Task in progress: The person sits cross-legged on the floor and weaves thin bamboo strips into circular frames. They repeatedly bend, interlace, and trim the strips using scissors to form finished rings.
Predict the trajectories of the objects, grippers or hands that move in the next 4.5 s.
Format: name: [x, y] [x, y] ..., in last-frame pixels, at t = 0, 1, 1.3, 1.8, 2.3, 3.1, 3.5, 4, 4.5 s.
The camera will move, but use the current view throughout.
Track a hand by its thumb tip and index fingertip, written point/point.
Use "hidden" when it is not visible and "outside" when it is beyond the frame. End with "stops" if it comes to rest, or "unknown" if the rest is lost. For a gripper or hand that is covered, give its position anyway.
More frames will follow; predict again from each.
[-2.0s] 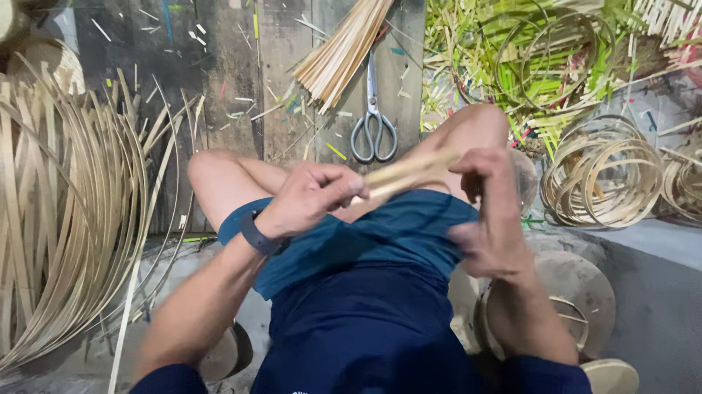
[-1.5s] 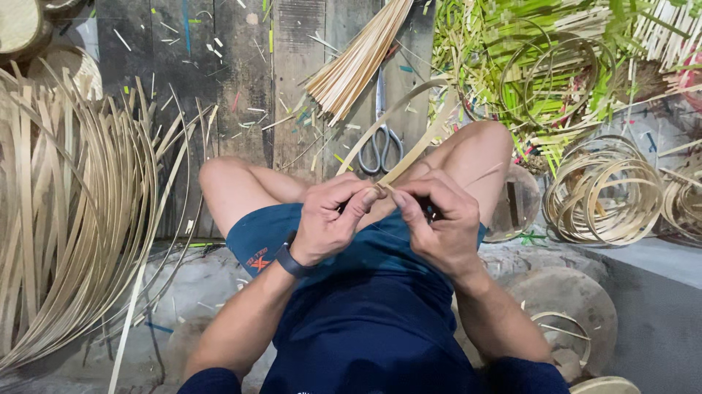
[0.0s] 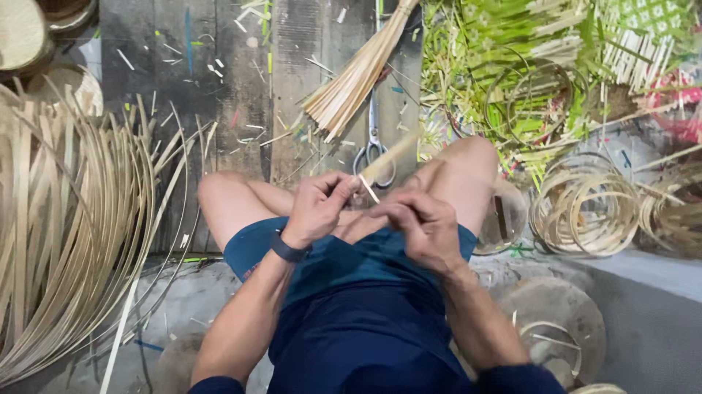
bamboo strip hoop: [386, 163] [317, 220] [412, 197] [357, 142] [371, 175] [384, 132] [391, 132] [369, 233] [328, 213]
thin bamboo binding strip: [369, 189] [357, 189] [381, 205] [352, 202] [372, 202] [366, 161] [364, 164] [339, 203] [353, 172]
left hand: [358, 182]/[365, 189] [348, 179]/[354, 176] [383, 227]/[390, 233] [354, 196]/[360, 190] [381, 224]/[386, 224] [354, 179]/[346, 171] [359, 173]/[356, 152] [341, 186]/[345, 180] [351, 176]/[354, 168]
right hand: [396, 207]/[388, 215] [375, 227]/[365, 221] [363, 177]/[359, 179] [363, 210]/[365, 202] [349, 173]/[347, 184] [384, 163]/[376, 170] [355, 170]/[333, 165] [348, 195]/[351, 185] [373, 175]/[374, 168]

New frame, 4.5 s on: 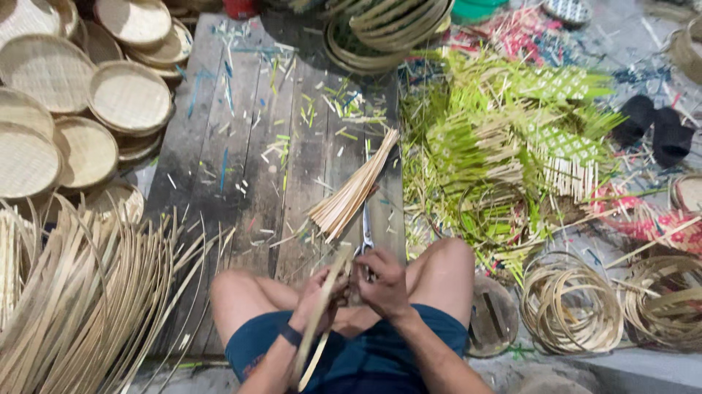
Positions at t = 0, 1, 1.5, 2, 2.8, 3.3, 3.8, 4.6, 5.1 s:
bamboo strip hoop: [324, 312] [373, 263] [400, 291] [398, 280] [369, 284] [378, 333] [374, 326] [363, 264] [363, 262]
thin bamboo binding strip: [342, 266] [266, 251] [379, 263] [381, 284] [368, 261] [350, 283] hidden hidden hidden
left hand: [343, 276]/[346, 270] [318, 237]/[317, 233] [373, 269]/[377, 258] [371, 264]/[373, 256] [332, 257]/[334, 253] [337, 247]/[350, 281] [352, 255]/[348, 277] [311, 236]/[310, 255] [312, 230]/[310, 249]
right hand: [358, 268]/[358, 262] [447, 243]/[436, 246] [378, 270]/[379, 285] [384, 311]/[398, 321] [398, 265]/[401, 251] [358, 287]/[354, 276] [361, 277]/[360, 266] [412, 217]/[408, 233] [419, 215]/[423, 239]

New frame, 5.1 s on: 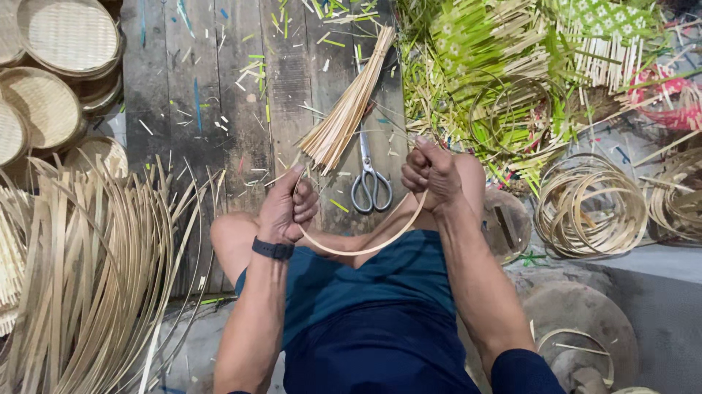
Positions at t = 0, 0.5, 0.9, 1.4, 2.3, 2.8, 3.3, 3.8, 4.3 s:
bamboo strip hoop: [360, 193] [363, 206] [357, 189] [483, 115] [506, 121] stops
long flat bamboo strip: [150, 356] [150, 356] [150, 356] [212, 298] [304, 214] [459, 222] [416, 223] [372, 231] [356, 238]
left hand: [297, 164]/[298, 186] [300, 170]/[303, 190] [286, 165]/[295, 187] [217, 221]/[198, 215] [286, 241]/[286, 235] [251, 275]/[253, 272] [219, 207]/[243, 206] [361, 184]/[364, 197] [376, 202]/[376, 217]
right hand: [422, 134]/[426, 162] [410, 143]/[418, 166] [425, 149]/[420, 171] [461, 169]/[452, 174] [425, 165]/[408, 160] [592, 168]/[644, 162] [567, 148]/[596, 127] [428, 216]/[393, 207] [405, 237]/[372, 220]

